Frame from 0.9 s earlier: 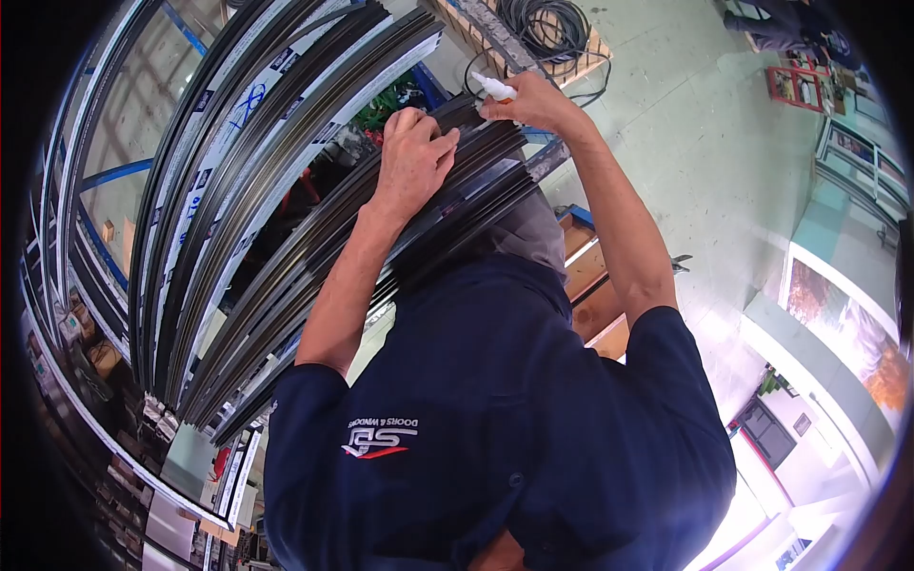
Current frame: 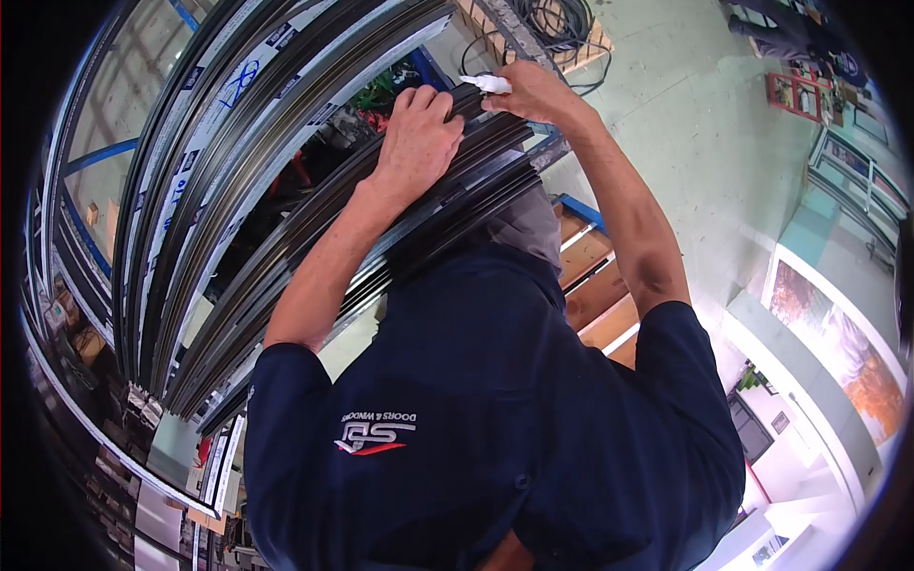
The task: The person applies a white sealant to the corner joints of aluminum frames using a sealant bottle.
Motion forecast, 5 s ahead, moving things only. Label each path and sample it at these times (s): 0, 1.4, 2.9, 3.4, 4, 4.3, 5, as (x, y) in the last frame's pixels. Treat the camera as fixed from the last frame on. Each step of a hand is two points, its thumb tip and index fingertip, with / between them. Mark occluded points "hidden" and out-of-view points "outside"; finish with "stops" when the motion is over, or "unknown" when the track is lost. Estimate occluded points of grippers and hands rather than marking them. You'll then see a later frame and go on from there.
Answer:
small white sealant bottle: (490, 84) (492, 84) (498, 79) (515, 83) (511, 85) (575, 112) (562, 196)
left hand: (456, 140)/(461, 121) (331, 247)/(338, 216) (474, 184)/(474, 133) (472, 186)/(476, 134) (476, 190)/(481, 134) (470, 191)/(480, 135) (465, 198)/(488, 138)
right hand: (486, 106)/(499, 92) (486, 104)/(491, 91) (490, 101)/(496, 88) (509, 112)/(498, 93) (510, 117)/(500, 100) (552, 131)/(543, 97) (544, 201)/(556, 157)

